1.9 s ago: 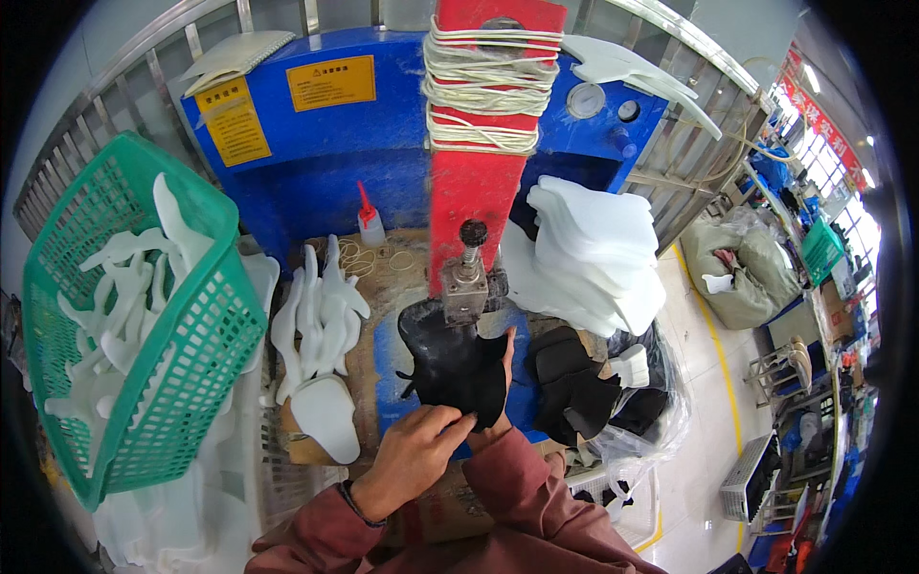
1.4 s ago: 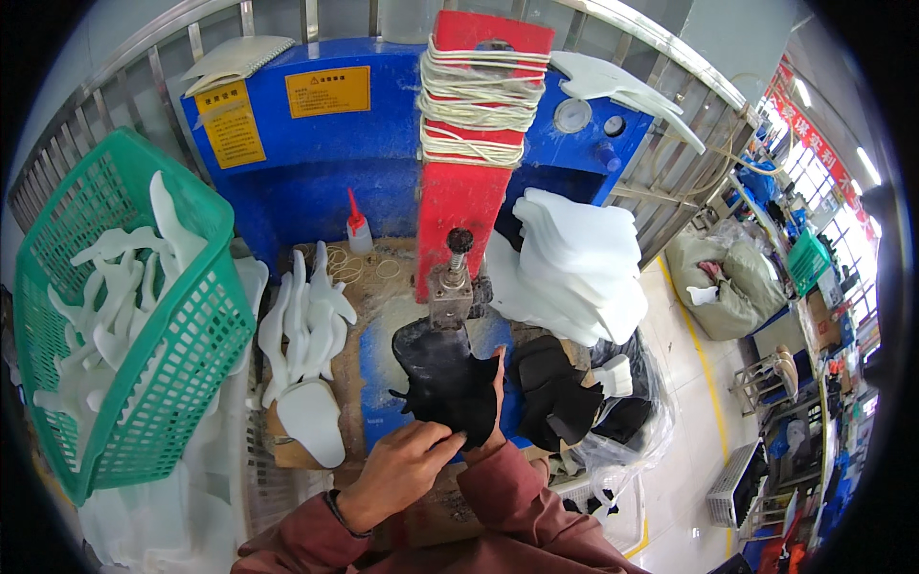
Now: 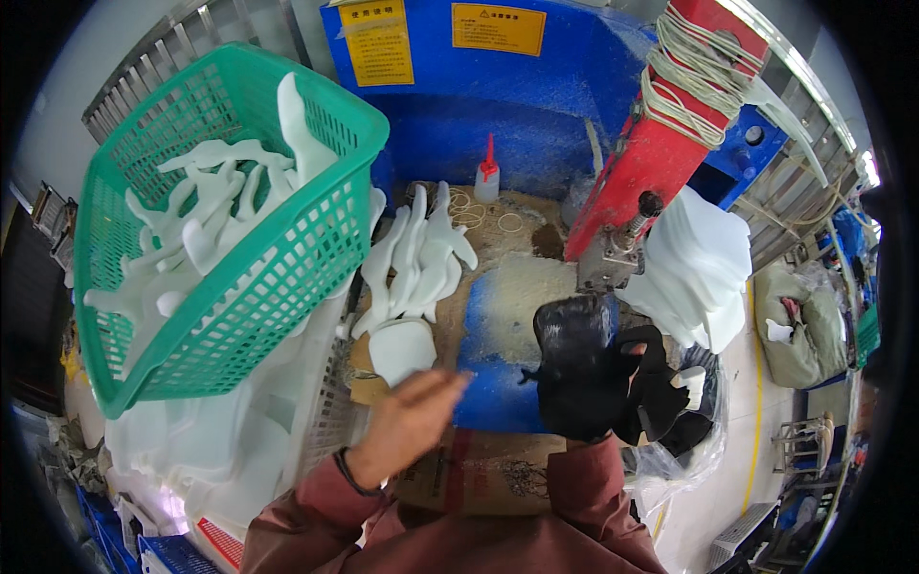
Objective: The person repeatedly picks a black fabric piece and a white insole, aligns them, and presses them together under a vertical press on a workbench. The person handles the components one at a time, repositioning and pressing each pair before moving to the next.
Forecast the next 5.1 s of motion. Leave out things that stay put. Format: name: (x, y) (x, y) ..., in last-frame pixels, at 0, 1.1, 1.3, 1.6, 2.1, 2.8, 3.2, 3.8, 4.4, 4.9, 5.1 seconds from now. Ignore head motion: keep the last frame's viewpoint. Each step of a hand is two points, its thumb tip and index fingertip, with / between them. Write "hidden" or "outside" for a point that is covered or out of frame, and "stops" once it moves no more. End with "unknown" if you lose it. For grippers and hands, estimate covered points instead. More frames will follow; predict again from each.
black fabric piece: (580, 370) (530, 416) (554, 432) (549, 433) (538, 427) (545, 430) (543, 438) (558, 439) (578, 442) (574, 441) (570, 437)
white foam insole pad: (402, 352) (464, 479) (539, 421) (530, 414) (522, 411) (519, 393) (522, 396) (548, 396) (549, 402) (547, 401) (541, 399)
left hand: (450, 403)/(466, 378) (441, 429)/(441, 412) (509, 392)/(515, 378) (512, 377)/(514, 362) (510, 372)/(511, 356) (524, 438)/(552, 418) (531, 416)/(552, 388) (529, 411)/(554, 380) (516, 394)/(505, 400) (512, 393)/(512, 388) (508, 394)/(509, 393)
right hand: (641, 348)/(585, 317) (586, 392)/(524, 371) (588, 397)/(523, 378) (581, 397)/(519, 379) (571, 397)/(518, 379) (579, 393)/(520, 378) (556, 395)/(516, 382) (583, 394)/(542, 375) (621, 402)/(556, 364) (610, 399)/(548, 370) (599, 395)/(542, 373)

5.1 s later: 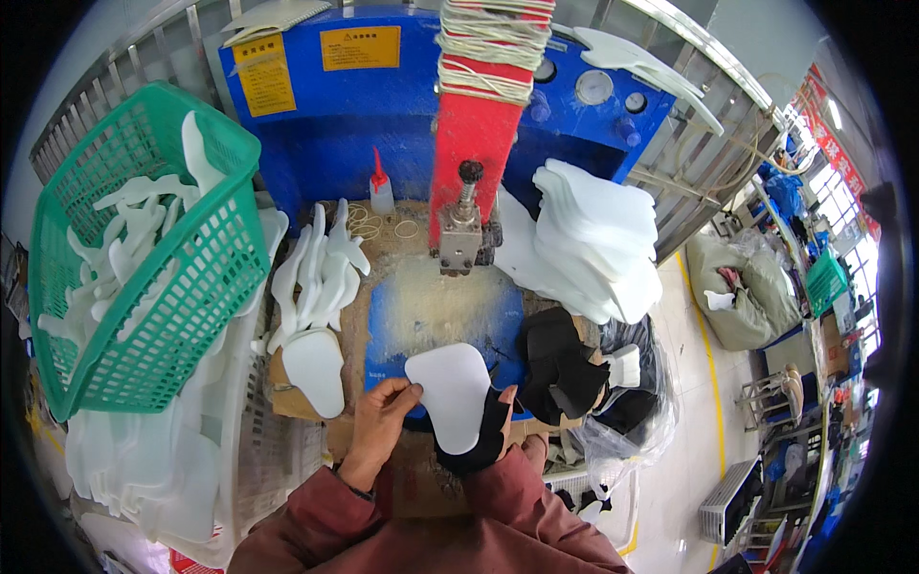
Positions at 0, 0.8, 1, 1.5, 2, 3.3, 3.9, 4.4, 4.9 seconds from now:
black fabric piece: (490, 426) (454, 423) (452, 409) (623, 479) (618, 538) hidden hidden hidden hidden
white foam insole pad: (451, 392) (447, 367) (431, 360) (611, 379) (630, 512) hidden hidden hidden hidden
black fabric piece: (561, 367) (561, 367) (561, 367) (561, 367) (561, 367) (522, 386) (465, 389) (448, 387) (456, 353)
left hand: (416, 390)/(418, 390) (472, 383)/(442, 323) (470, 424)/(441, 360) (488, 536)/(506, 493) (482, 484)/(500, 464) (528, 437)/(504, 364) (413, 388)/(419, 367) (432, 425)/(446, 406) (477, 425)/(474, 390)
right hand: (511, 381)/(450, 367) (460, 407)/(424, 395) (460, 393)/(435, 373) (662, 408)/(625, 371) (651, 523)/(638, 514) (528, 412)/(529, 383) (540, 426)/(535, 405) (497, 386)/(441, 368) (509, 344)/(448, 322)

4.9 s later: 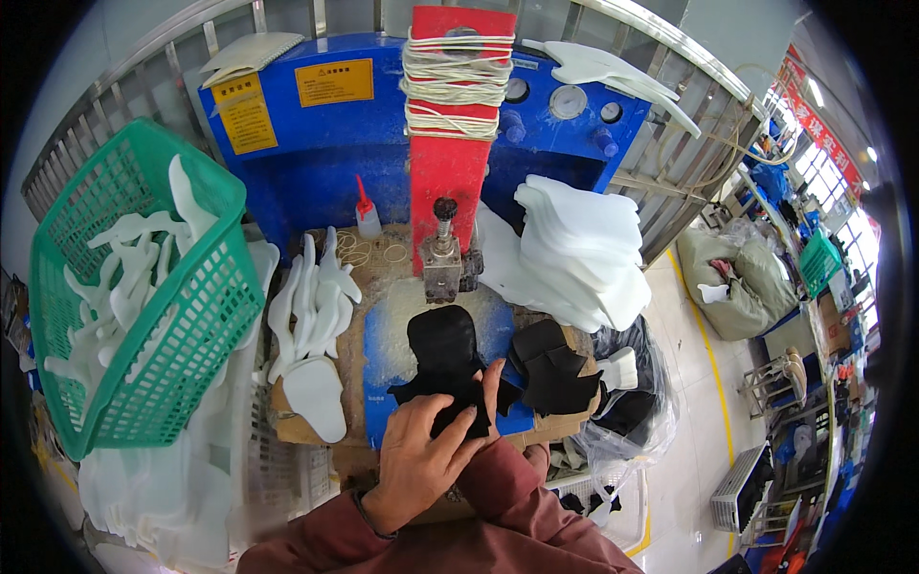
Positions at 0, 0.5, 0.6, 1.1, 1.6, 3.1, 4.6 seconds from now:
black fabric piece: (449, 373) (444, 355) (445, 350) (473, 339) (454, 328) (471, 371) (449, 368)
left hand: (474, 441)/(468, 409) (456, 426)/(467, 410) (455, 421)/(467, 402) (475, 402)/(488, 382) (460, 383)/(472, 367) (471, 448)/(484, 433) (452, 441)/(469, 423)
right hand: (501, 361)/(440, 344) (495, 337)/(437, 319) (496, 329)/(439, 311) (493, 309)/(436, 293) (487, 292)/(431, 277) (526, 344)/(456, 327) (503, 340)/(436, 335)

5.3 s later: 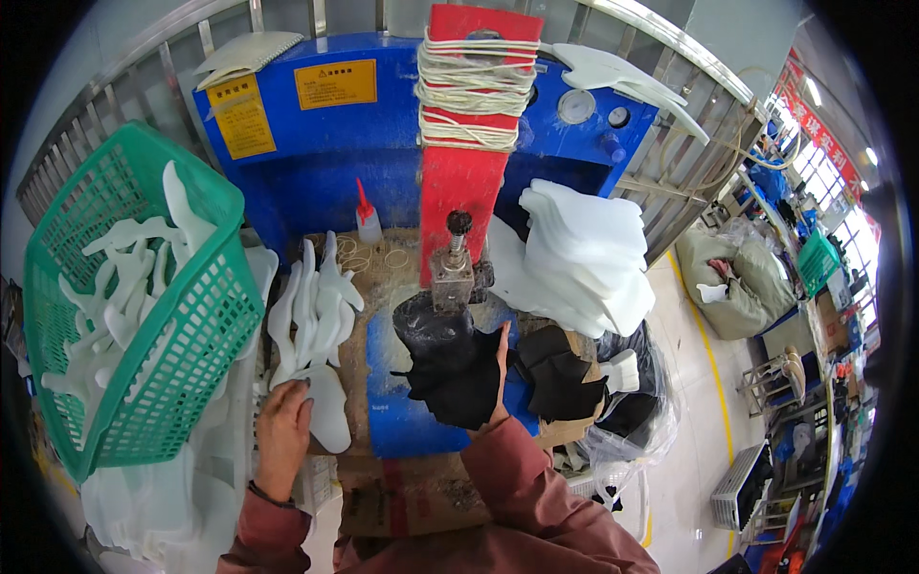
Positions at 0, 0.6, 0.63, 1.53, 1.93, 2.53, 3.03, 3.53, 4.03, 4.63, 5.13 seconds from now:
black fabric piece: (451, 363) (497, 350) (498, 354) (457, 386) (454, 393) (463, 412) (455, 414) (451, 410) (456, 414) (454, 434) (496, 429)
white foam insole pad: (324, 406) (324, 406) (324, 406) (326, 408) (323, 395) (435, 409) (428, 405) (422, 395) (433, 395) (423, 397) (460, 392)
left hand: (307, 406)/(306, 387) (304, 390)/(300, 373) (302, 389)/(298, 372) (299, 394)/(297, 386) (283, 402)/(281, 396) (405, 374)/(403, 363) (406, 367)/(404, 355) (403, 379)/(414, 358) (429, 440)/(449, 414) (439, 421)/(444, 388) (409, 401)/(405, 388)
right hand: (503, 324)/(435, 322) (547, 311)/(505, 287) (550, 315)/(506, 291) (509, 354)/(440, 346) (505, 363)/(438, 351) (487, 378)/(428, 371) (482, 383)/(423, 378) (470, 386)/(423, 379) (473, 386)/(423, 384) (460, 400)/(424, 380) (522, 380)/(459, 359)

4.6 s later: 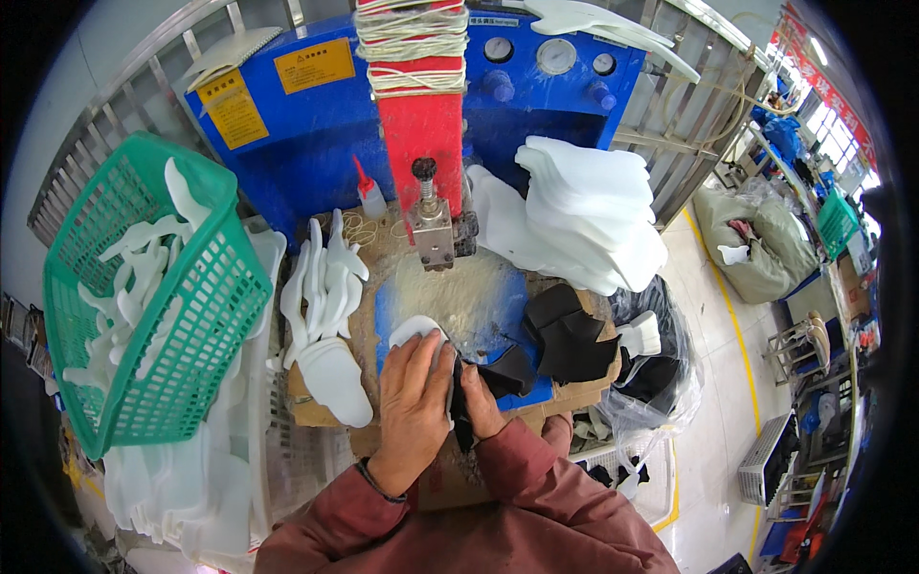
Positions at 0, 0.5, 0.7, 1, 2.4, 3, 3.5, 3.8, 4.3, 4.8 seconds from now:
black fabric piece: (459, 397) (505, 393) (513, 388) (511, 392) (491, 403) (545, 395) (690, 500) hidden hidden hidden
white foam insole pad: (424, 359) (466, 355) (467, 360) (464, 366) (454, 370) (521, 347) (709, 463) hidden hidden hidden
black fabric piece: (572, 337) (572, 337) (572, 337) (572, 337) (572, 337) (572, 337) (572, 337) (572, 337) (570, 325) (556, 363)
left hand: (442, 384)/(445, 349) (413, 365)/(409, 353) (427, 374)/(424, 380) (432, 369)/(427, 384) (434, 374)/(407, 334) (559, 486)/(534, 402) (512, 454)/(526, 434) (523, 463)/(535, 443) (512, 460)/(518, 439) (550, 393)/(519, 334)
right hand: (464, 362)/(430, 346) (529, 340)/(465, 322) (534, 343)/(464, 327) (532, 347)/(464, 334) (515, 355)/(449, 346) (568, 377)/(514, 341) (728, 474)/(715, 454) (649, 443)/(656, 428) (609, 347)/(601, 322) (574, 386)/(570, 371)

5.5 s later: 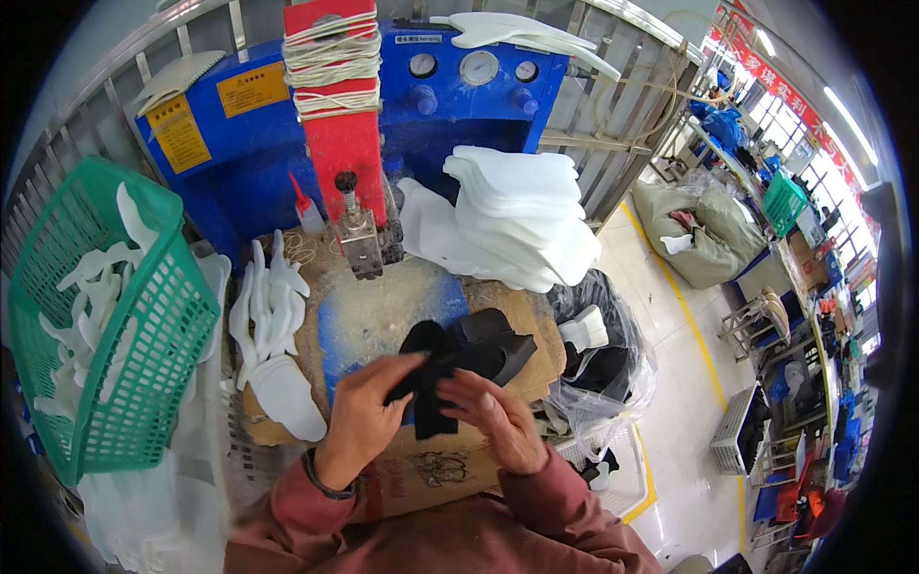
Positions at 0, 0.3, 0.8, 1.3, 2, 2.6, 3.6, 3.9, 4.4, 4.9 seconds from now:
black fabric piece: (432, 377) (403, 373) (398, 367) (394, 323) (411, 295) (375, 303) (391, 342) (410, 332) (426, 320) (411, 322)
left hand: (415, 382)/(422, 359) (403, 406)/(413, 389) (403, 409)/(416, 392) (420, 399)/(428, 372) (433, 362)/(442, 338) (394, 367)/(404, 344) (414, 422)/(429, 399) (431, 420)/(445, 395) (438, 406)/(452, 380) (421, 402)/(438, 382)
right hand: (494, 396)/(465, 378) (456, 372)/(404, 368) (445, 362)/(392, 357) (458, 297)/(393, 291) (450, 264)/(386, 258) (424, 261)/(364, 260) (436, 310)/(373, 317) (468, 304)/(400, 303) (490, 295)/(421, 284) (470, 297)/(400, 291)

